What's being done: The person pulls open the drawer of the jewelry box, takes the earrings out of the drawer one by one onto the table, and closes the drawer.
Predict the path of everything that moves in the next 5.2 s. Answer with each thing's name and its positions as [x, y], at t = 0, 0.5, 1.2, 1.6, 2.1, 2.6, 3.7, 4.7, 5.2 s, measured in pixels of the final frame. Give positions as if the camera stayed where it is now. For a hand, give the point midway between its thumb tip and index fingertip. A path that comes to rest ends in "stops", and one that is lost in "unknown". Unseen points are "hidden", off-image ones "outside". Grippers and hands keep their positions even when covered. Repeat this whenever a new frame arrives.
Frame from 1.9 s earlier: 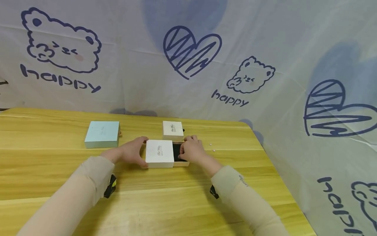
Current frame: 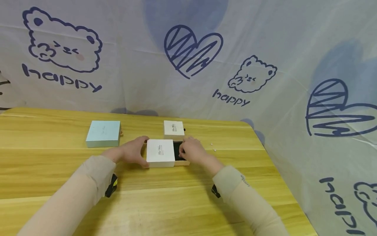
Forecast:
tiny stud earring: [183, 149] [184, 145] [205, 141] stops
right hand: [180, 154] [184, 143] [204, 137] [204, 141] [204, 139] [206, 132] [188, 145] [183, 143] [180, 146]

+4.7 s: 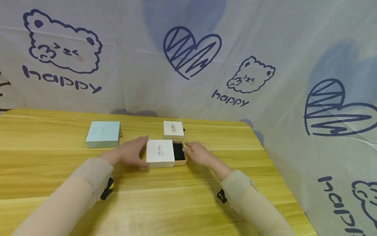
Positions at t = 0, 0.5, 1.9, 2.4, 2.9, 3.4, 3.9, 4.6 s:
larger white jewelry box with drawer: [160, 153] [160, 153] [160, 153] [157, 153] [151, 152] [150, 148] [149, 141] [151, 130]
right hand: [183, 144] [180, 146] [168, 149] [166, 152] [162, 150] [180, 145] [186, 146] [190, 143]

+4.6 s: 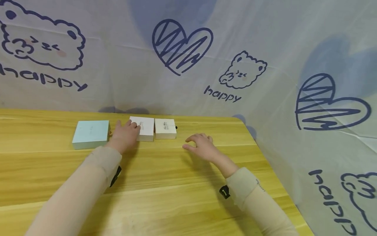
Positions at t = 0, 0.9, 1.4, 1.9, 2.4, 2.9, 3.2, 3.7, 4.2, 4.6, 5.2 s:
light blue jewelry box with drawer: [91, 134] [92, 134] [92, 138] [100, 149] [124, 153] [148, 150] [150, 149] [149, 149] [152, 149] stops
left hand: [139, 130] [103, 134] [94, 142] [102, 151] [126, 157] [148, 154] [150, 153] [139, 147] [142, 149] stops
right hand: [183, 142] [182, 143] [182, 143] [180, 143] [181, 142] [182, 142] [182, 142] [181, 143] [174, 142] [168, 144] [168, 148]

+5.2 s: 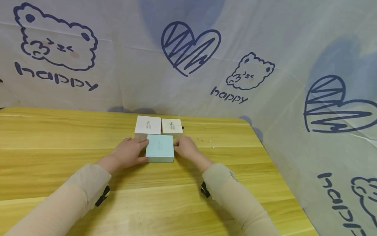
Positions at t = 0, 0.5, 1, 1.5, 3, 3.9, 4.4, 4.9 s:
pearl drop earring: hidden hidden [176, 145] [177, 144] [178, 143] [178, 143] [196, 134] [214, 138]
right hand: [175, 147] [178, 147] [185, 147] [188, 147] [182, 139] [178, 142] [194, 130] [213, 134]

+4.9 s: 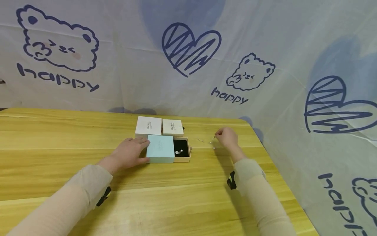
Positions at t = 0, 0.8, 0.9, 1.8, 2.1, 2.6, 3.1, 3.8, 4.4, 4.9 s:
pearl drop earring: [214, 139] [220, 144] stops
pearl drop earring: [178, 151] [178, 151] [178, 151] [178, 151] [178, 152] [179, 152] [189, 143] [217, 147] [223, 151] [223, 151]
right hand: [213, 134] [221, 142] [221, 139] [181, 149] [180, 151] [179, 148] [188, 139] [216, 141] [221, 147] [220, 143]

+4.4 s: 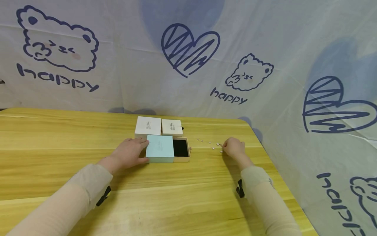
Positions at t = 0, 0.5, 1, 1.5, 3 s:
right hand: [221, 146] [220, 143] [194, 137] [185, 141] [173, 147]

